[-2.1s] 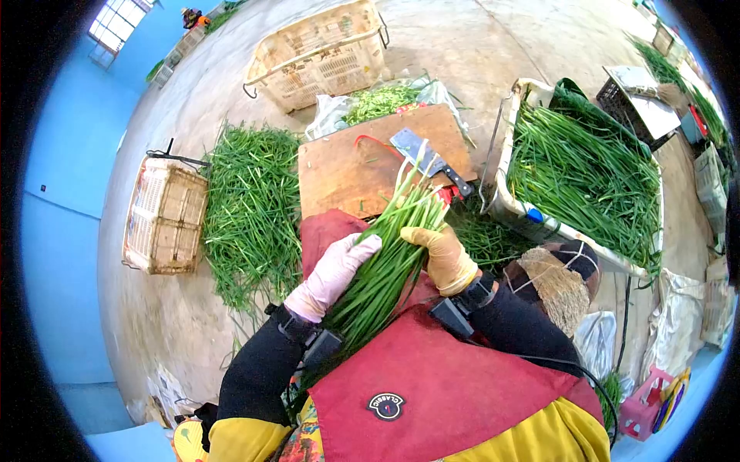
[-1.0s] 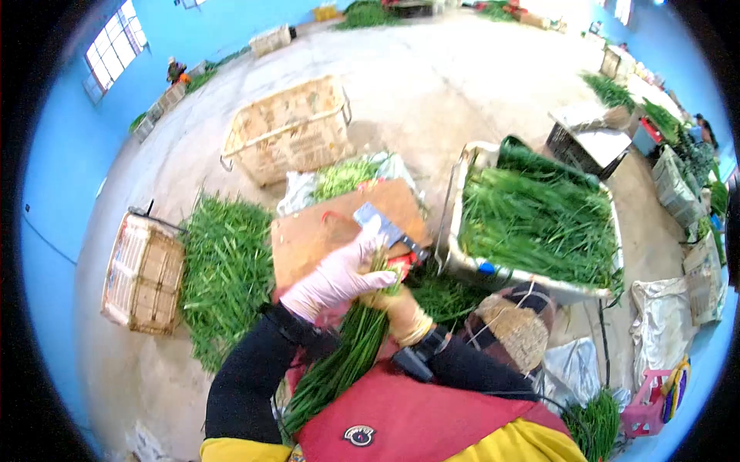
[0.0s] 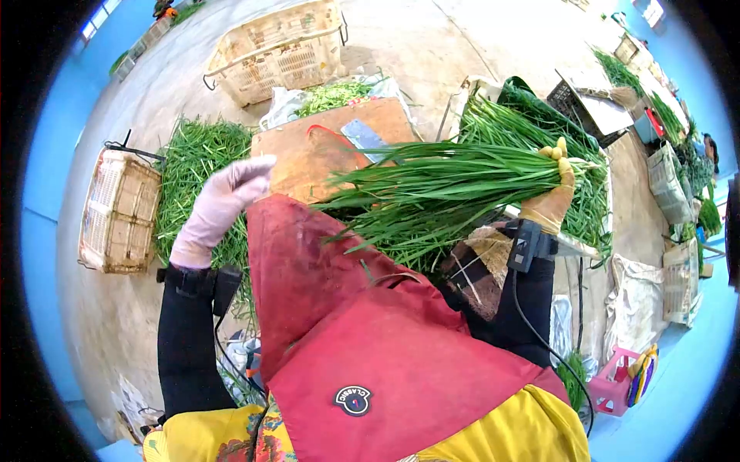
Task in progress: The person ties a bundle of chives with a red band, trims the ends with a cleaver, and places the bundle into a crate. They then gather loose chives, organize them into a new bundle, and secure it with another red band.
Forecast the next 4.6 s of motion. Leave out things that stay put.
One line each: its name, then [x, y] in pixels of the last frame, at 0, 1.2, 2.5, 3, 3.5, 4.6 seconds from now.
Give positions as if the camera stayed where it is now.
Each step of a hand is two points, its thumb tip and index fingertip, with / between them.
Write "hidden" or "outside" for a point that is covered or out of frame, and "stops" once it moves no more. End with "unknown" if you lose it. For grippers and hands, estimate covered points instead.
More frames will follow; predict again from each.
bunch of green chives: [457, 185] [462, 178] [444, 180] [362, 217] [388, 216] [393, 229]
left hand: [264, 180]/[271, 161] [403, 172]/[402, 235] [356, 176]/[354, 202] [369, 195]/[415, 190] [375, 192]/[396, 200] [378, 170]/[373, 162]
right hand: [562, 158]/[561, 137] [570, 152]/[570, 130] [554, 147]/[553, 120] [446, 124]/[434, 84] [441, 166]/[432, 147] [440, 172]/[436, 143]

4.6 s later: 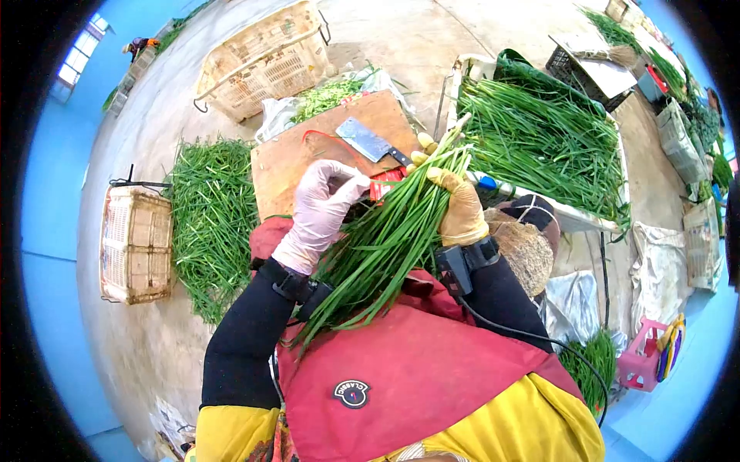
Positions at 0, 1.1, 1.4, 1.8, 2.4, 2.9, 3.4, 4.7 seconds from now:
bunch of green chives: [391, 237] [392, 240] [398, 240] [394, 241] [401, 248] [412, 253] [413, 257] [406, 254]
left hand: [364, 180]/[359, 171] [418, 185]/[402, 193] [412, 190]/[398, 193] [425, 194]/[412, 177] [327, 158]/[325, 166] [428, 208]/[421, 198] [435, 213]/[420, 196] [405, 183]/[418, 183]
right hand: [431, 171]/[425, 139] [424, 174]/[420, 141] [423, 178]/[419, 140] [418, 178]/[419, 141] [449, 188]/[442, 147] [453, 191]/[445, 148] [448, 195]/[434, 148] [452, 181]/[446, 151]

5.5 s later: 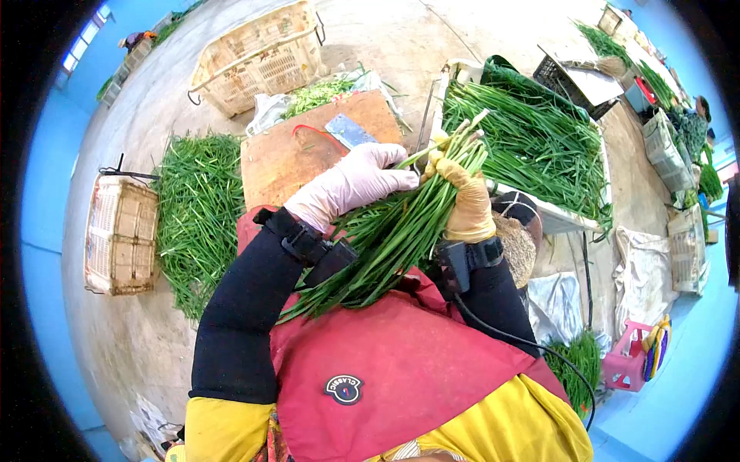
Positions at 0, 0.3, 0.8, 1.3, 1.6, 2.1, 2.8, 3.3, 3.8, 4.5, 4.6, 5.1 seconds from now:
bunch of green chives: [399, 229] [397, 230] [393, 231] [423, 215] [444, 207] [427, 140] [251, 178] [231, 165] [227, 147] [204, 161] [197, 146] [215, 130]
black-handled cleaver: [355, 135] [355, 135] [355, 135] [355, 135] [355, 135] [355, 135] [355, 135] [355, 135] [355, 135] [353, 132] [355, 135] [373, 121]
left hand: [417, 177]/[409, 179] [420, 170]/[407, 190] [409, 158]/[407, 177] [341, 186]/[334, 184] [337, 206]/[313, 198] [449, 177]/[422, 88] [199, 141]/[201, 139] [180, 140]/[182, 140] [191, 127]/[191, 129] [181, 134]/[173, 130] [195, 123]/[177, 114] [227, 119]/[212, 103]
right hand: [442, 156]/[438, 138] [438, 162]/[434, 136] [427, 166]/[424, 144] [505, 153]/[502, 127] [545, 139]/[543, 113] [439, 71]/[442, 57] [437, 122]/[421, 120] [366, 171]/[361, 188] [360, 170]/[360, 177] [373, 148]/[376, 138] [378, 153]/[380, 135] [389, 139]/[391, 121]

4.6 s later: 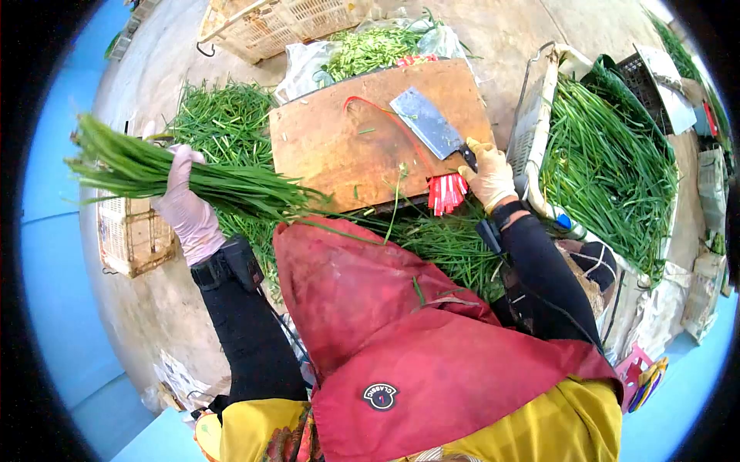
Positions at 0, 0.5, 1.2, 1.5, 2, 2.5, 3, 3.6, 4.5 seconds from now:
bunch of green chives: [202, 179] [227, 145] [356, 139] [363, 136] [372, 135] [370, 137] [357, 141] [357, 138] [385, 128]
black-handled cleaver: [436, 131] [461, 111] [467, 111] stops
red band: [390, 114] [390, 114] [405, 146] [407, 152] stops
left hand: [189, 146]/[159, 130] [243, 125]/[214, 99] [385, 157]/[379, 94] [390, 163]/[380, 98] [397, 153]/[386, 95] [398, 158]/[387, 96] [394, 155]/[394, 108] [392, 153]/[384, 100] [395, 157]/[384, 103]
right hand: [464, 162]/[470, 138] [478, 141]/[484, 116] [406, 159]/[410, 151] [405, 161]/[413, 153] [408, 163]/[412, 153] [438, 127]/[436, 118] [425, 100]/[427, 100] [420, 103]/[420, 105] [572, 105]/[583, 73]

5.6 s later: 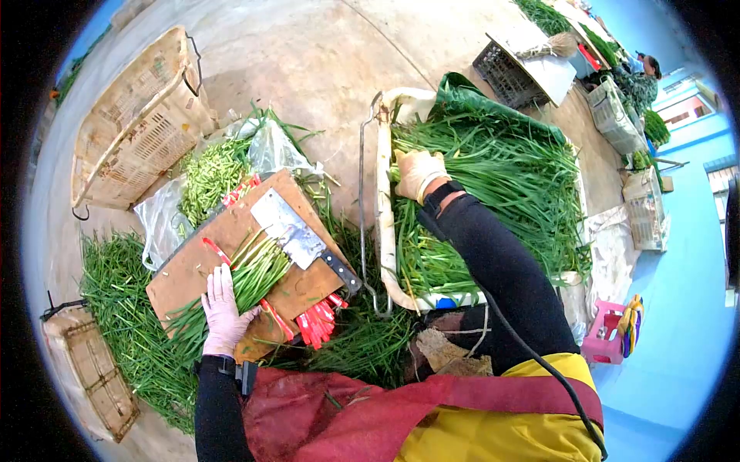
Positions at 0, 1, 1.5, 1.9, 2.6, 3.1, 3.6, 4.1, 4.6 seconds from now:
thick bunch of green chives: [468, 179] [494, 196] [488, 213] [506, 213] [569, 219] [552, 227] [553, 242] [636, 165] [647, 171]
right hand: [404, 180]/[404, 169] [486, 202]/[489, 180] [475, 227]/[477, 168] [494, 213]/[503, 188] [610, 221]/[622, 195] [550, 245]/[570, 216] [559, 261]/[569, 247] [717, 244]/[719, 224] unknown

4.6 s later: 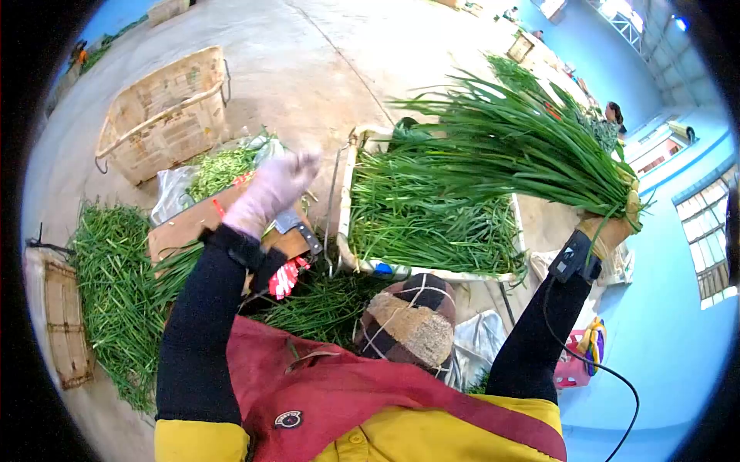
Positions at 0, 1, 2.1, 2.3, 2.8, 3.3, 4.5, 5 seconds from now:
thick bunch of green chives: [526, 150] [331, 326] [337, 294] [322, 303] [331, 351] [341, 332] [357, 327] [312, 311]
left hand: [317, 167]/[320, 153] [278, 306]/[303, 301] [243, 427]/[240, 403] [248, 423]/[248, 417] [330, 299]/[322, 296] [248, 241]/[274, 220] [341, 406]/[344, 363] [226, 356]/[222, 312]
right hand: [634, 193]/[630, 173] [445, 251]/[435, 216] [446, 225]/[429, 196] [432, 235]/[414, 203] [348, 302]/[343, 256] [409, 290]/[405, 236] [447, 266]/[443, 235] [425, 308]/[400, 280]

